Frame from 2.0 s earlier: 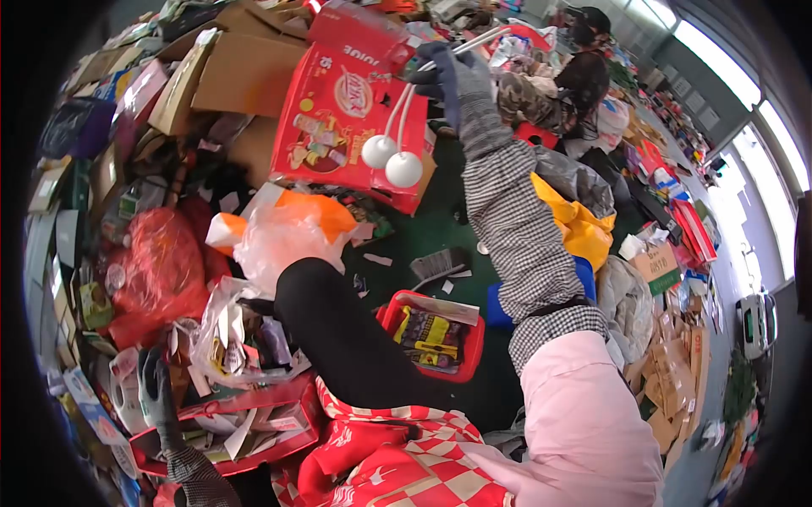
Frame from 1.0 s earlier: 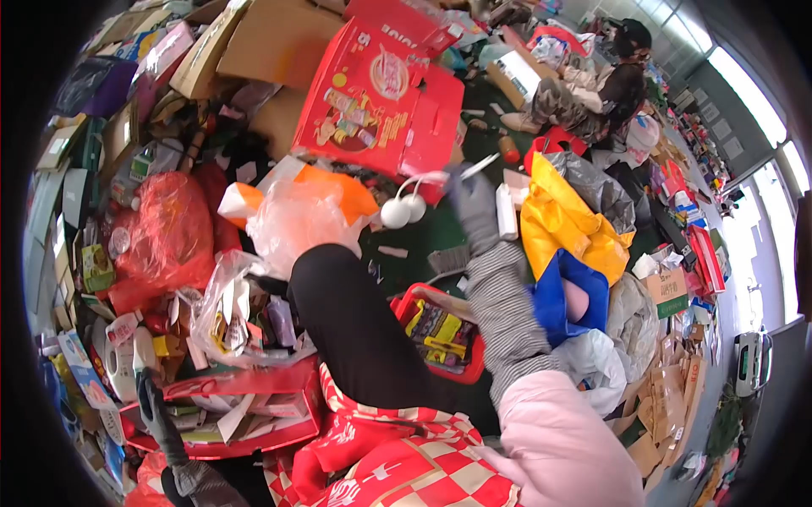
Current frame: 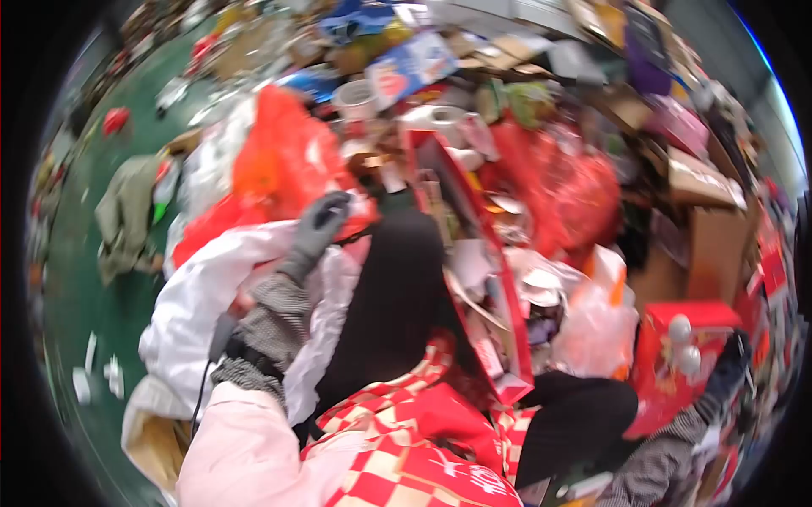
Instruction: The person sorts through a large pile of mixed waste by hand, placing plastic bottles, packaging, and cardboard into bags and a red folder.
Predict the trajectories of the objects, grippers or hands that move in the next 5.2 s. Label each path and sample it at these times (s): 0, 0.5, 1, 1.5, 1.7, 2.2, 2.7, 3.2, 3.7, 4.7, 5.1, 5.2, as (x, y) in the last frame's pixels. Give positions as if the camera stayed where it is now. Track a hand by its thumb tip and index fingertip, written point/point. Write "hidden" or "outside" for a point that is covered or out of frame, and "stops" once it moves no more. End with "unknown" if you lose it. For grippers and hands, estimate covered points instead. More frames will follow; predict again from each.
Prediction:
pair of white balls on stems: (686, 345) (529, 126) (350, 115) (229, 162) (237, 164) hidden hidden hidden hidden hidden hidden hidden
red plastic bag with white sheet inside: (289, 152) (272, 155) (253, 160) (206, 166) (206, 182) (246, 151) (332, 142) stops
left hand: (344, 215)/(346, 202) (324, 193)/(320, 150) (207, 200)/(210, 190) (137, 217)/(144, 197) (115, 245)/(118, 222) (144, 161)/(152, 147) (265, 191)/(264, 175) (549, 288)/(562, 274) (526, 246)/(540, 243) (515, 295)/(509, 284) stops
right hand: (743, 344)/(744, 330) (661, 116)/(652, 89) outside (219, 163)/(218, 156) (291, 158)/(311, 129) (345, 100)/(344, 97) (506, 200)/(499, 195) (526, 332)/(540, 318) (580, 318)/(588, 305) (531, 340)/(533, 332) (539, 352)/(540, 341) (538, 340)/(549, 330)

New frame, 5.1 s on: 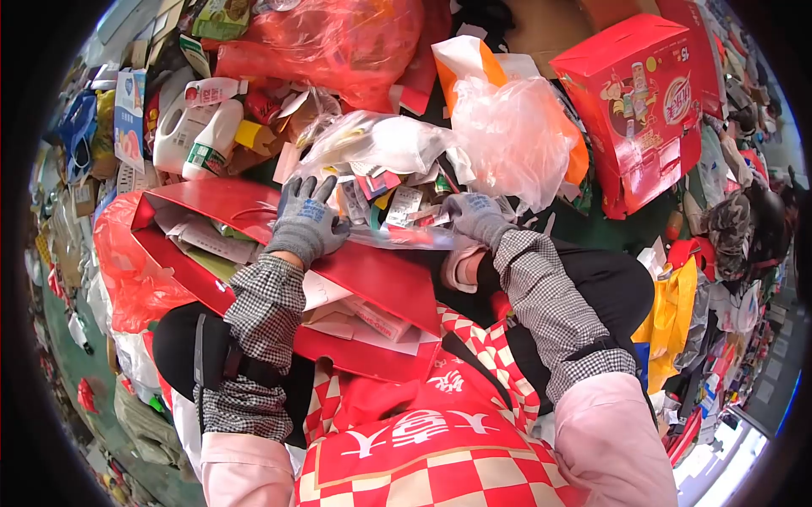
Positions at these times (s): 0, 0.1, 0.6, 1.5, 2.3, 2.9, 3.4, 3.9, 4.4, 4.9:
red plastic bag with white sheet inside: (131, 266) (131, 266) (131, 266) (131, 266) (131, 266) (131, 266) (140, 282) (131, 282) stops
clear plastic bag of mixed waste: (381, 177) (379, 177) (385, 171) (365, 193) (365, 193) (365, 193) (365, 193) (365, 193) (369, 171) (377, 165)
brown bottle with green label: hidden hidden (457, 187) (365, 206) (502, 170) (163, 261) (98, 322) hidden hidden hidden
left hand: (344, 226)/(331, 211) (342, 228)/(332, 216) (348, 218)/(340, 210) (339, 220)/(343, 169) (230, 267)/(241, 223) (127, 281)/(104, 285) (167, 359)/(164, 362) (144, 347)/(133, 341) (332, 179)/(319, 168) (307, 187)/(315, 148)
right hand: (450, 227)/(444, 210) (440, 214)/(445, 188) (461, 191)/(470, 194) (379, 268)/(393, 180) (479, 222)/(485, 173) (185, 304)/(171, 250) (106, 338)/(98, 293) (368, 180)/(370, 174) (382, 170)/(373, 149) (389, 163)/(382, 150)

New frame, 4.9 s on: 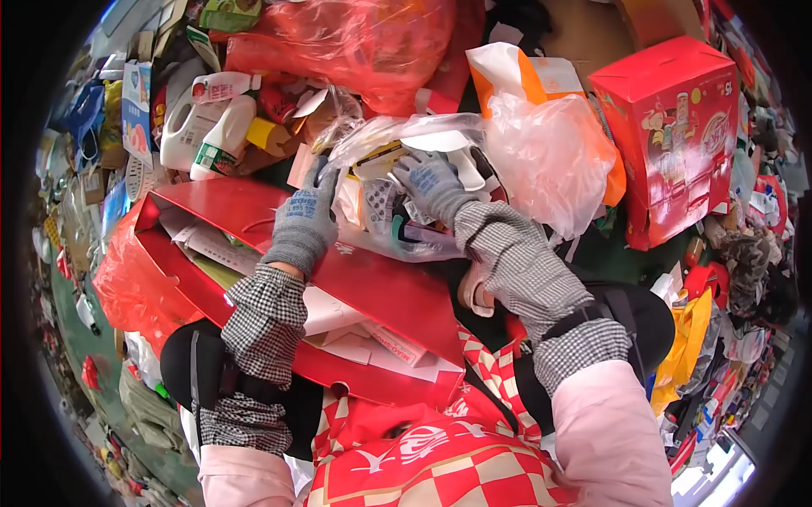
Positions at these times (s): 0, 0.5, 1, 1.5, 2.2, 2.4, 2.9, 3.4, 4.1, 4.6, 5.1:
red plastic bag with white sheet inside: (133, 281) (133, 281) (133, 281) (133, 281) (133, 281) (133, 281) (133, 281) (133, 281) (133, 281) (133, 281) (131, 324)
clear plastic bag of mixed waste: (400, 184) (394, 192) (409, 223) (409, 223) (409, 223) (409, 223) (409, 223) (409, 223) (409, 223) (409, 223) hidden
small bottle with gold-green label: hidden (428, 149) (386, 152) (238, 330) (252, 356) (270, 344) (300, 329) (342, 325) (513, 265) (364, 290) (104, 345)
small silver bottle cap: hidden (422, 141) (356, 190) (216, 332) (220, 355) (235, 341) (251, 343) (233, 376) (202, 359) (178, 400) (170, 414)
left hand: (322, 212)/(331, 167) (328, 216)/(342, 174) (317, 224)/(280, 175) (193, 353)/(187, 303) (206, 391)/(171, 335) (222, 367)/(205, 315) (261, 355)/(238, 303) (171, 341)/(269, 355) (170, 350)/(200, 316) (123, 376)/(102, 357) (160, 408)/(152, 399)
right hand: (413, 180)/(405, 165) (422, 171)/(426, 145) (405, 164)/(390, 145) (252, 291)/(252, 291) (290, 325)/(272, 295) (305, 321)/(287, 291) (336, 306)/(309, 291) (390, 295)/(316, 312) (563, 276)/(487, 247) (397, 295)/(336, 272) (106, 355)/(101, 335)

